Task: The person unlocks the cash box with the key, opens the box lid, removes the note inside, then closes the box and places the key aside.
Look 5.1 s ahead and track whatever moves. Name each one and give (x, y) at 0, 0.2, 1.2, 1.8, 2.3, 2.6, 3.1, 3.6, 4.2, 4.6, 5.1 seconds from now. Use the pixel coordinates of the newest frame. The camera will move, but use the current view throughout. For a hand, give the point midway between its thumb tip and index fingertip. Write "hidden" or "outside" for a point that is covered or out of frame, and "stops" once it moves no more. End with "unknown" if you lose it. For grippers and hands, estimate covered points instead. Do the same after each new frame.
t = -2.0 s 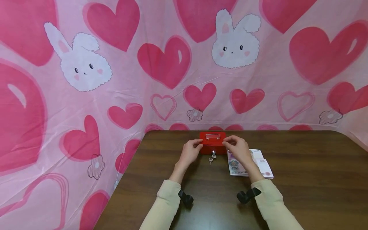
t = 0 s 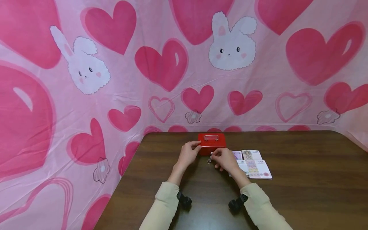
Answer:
right hand: (212, 158) (212, 158) (212, 157) (223, 144) (225, 144) (220, 149) (214, 157) (220, 148) (224, 146) (219, 149) (214, 158)

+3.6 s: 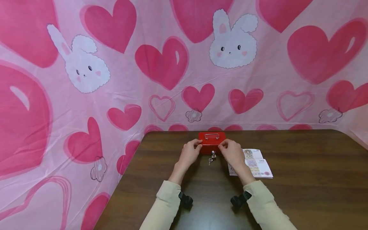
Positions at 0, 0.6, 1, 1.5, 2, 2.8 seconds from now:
right hand: (220, 148) (225, 145) (219, 149) (214, 158) stops

